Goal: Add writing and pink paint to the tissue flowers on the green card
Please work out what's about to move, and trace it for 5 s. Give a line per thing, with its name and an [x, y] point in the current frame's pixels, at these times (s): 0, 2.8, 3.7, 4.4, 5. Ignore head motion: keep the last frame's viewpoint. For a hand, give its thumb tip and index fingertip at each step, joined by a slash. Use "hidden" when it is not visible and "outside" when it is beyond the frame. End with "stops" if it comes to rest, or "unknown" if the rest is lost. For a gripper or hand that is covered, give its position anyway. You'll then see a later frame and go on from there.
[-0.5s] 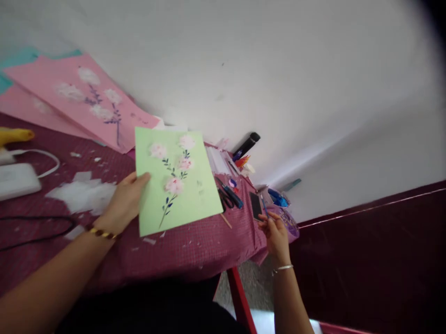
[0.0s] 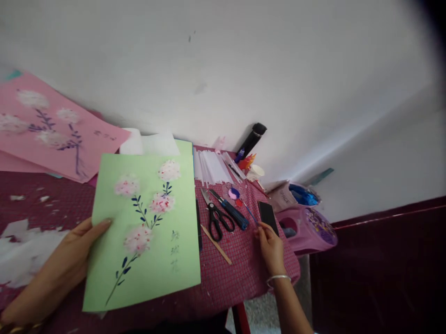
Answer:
green card with tissue flowers: [145, 227] [169, 201] [184, 197] [181, 197] [164, 217]
thin blue paintbrush: [250, 213] [247, 228] stops
left hand: [118, 229]/[115, 220] [129, 208]/[133, 203] unknown
right hand: [261, 229]/[258, 225] [205, 200]/[195, 199] [209, 200]/[206, 201] [208, 200]/[205, 199] [190, 203]/[190, 208]

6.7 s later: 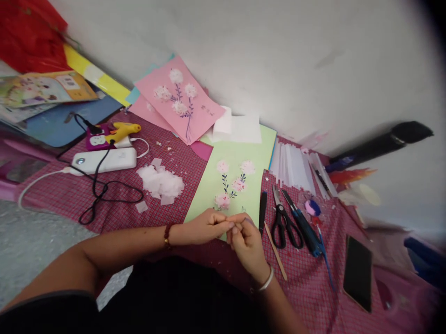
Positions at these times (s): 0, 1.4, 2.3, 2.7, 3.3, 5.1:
left hand: [234, 226]/[226, 242] [232, 213]/[219, 226] [230, 214]/[217, 225] [231, 211]/[217, 224] [234, 220]/[230, 241] unknown
right hand: [232, 225]/[227, 225] [230, 221]/[227, 216] [224, 224]/[226, 236] [233, 216]/[232, 227] [230, 221]/[231, 237] [271, 208]/[269, 219]

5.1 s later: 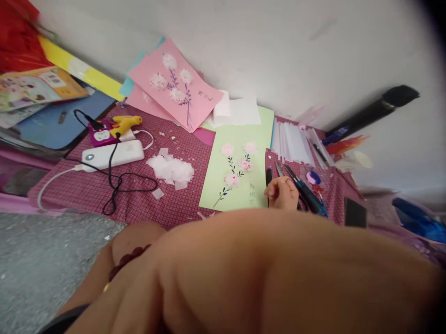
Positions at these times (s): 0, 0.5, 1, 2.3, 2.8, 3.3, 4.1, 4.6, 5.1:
green card with tissue flowers: [236, 169] [236, 169] [236, 169] [233, 139] [200, 103] [154, 61] [231, 163] [231, 163] [240, 170]
right hand: [281, 179]/[279, 189] [284, 193]/[282, 201] [278, 211]/[272, 222] [262, 214]/[251, 211] unknown

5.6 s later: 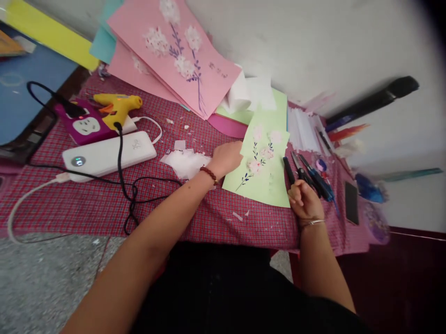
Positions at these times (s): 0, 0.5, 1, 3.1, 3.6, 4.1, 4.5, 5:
green card with tissue flowers: [261, 158] [275, 88] [283, 136] hidden [333, 15] [323, 25] [316, 33] [314, 65]
black pen: [289, 172] [289, 172] [314, 194] hidden [335, 207] stops
small white tissue square: [184, 198] [184, 198] [184, 198] [184, 198] [183, 183] [182, 170] hidden hidden
left hand: [240, 154]/[240, 153] [235, 104]/[236, 96] [263, 135]/[263, 127] unknown
right hand: [303, 183]/[292, 186] [305, 184]/[300, 182] [308, 194]/[307, 181] [257, 159]/[258, 164] unknown

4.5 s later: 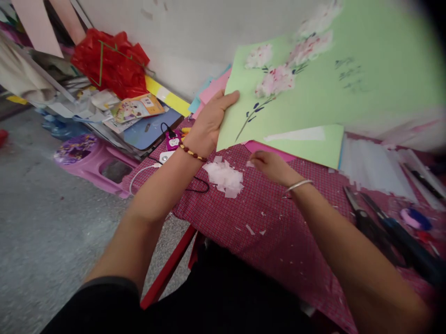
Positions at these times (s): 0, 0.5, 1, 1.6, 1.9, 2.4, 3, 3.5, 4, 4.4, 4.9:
green card with tissue flowers: [314, 79] [328, 97] [324, 137] [314, 169] stops
left hand: [240, 95]/[242, 79] [265, 102]/[263, 85] [282, 143]/[286, 135] [306, 171]/[314, 160] [329, 238]/[328, 239] [321, 219]/[319, 224] [292, 225]/[279, 235] [314, 224]/[311, 231] [333, 209]/[321, 224] [223, 136]/[221, 139] [223, 141]/[219, 143]
right hand: [253, 161]/[249, 164] [238, 164]/[239, 171] [309, 180]/[310, 189] [362, 219]/[335, 216] [360, 219]/[337, 218] [346, 228]/[326, 226] outside outside [336, 223]/[326, 222] [315, 213]/[305, 215] [307, 218]/[297, 219]

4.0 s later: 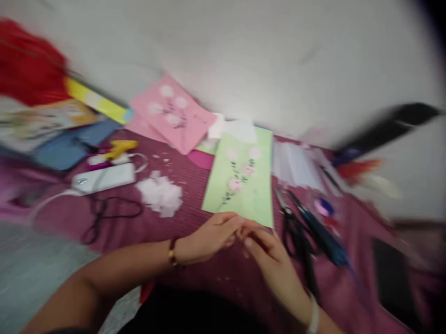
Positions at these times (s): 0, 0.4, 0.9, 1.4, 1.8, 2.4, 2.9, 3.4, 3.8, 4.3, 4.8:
left hand: [242, 221]/[235, 237] [153, 151]/[148, 154] [161, 155]/[157, 156] [157, 151]/[158, 150] [150, 150]/[151, 150] [167, 160]/[164, 159] [146, 145]/[152, 141] [169, 151]/[174, 149] [178, 152]/[177, 149] [187, 173]/[188, 173] [223, 218]/[225, 208]
right hand: [241, 237]/[237, 236] [232, 225]/[230, 227] [231, 231]/[228, 230] [230, 231]/[225, 231] [231, 232]/[225, 232] [231, 233]/[225, 232] [230, 234]/[224, 232] [230, 233]/[224, 232] [230, 233]/[224, 232] [233, 228]/[226, 226] [222, 213]/[226, 220]

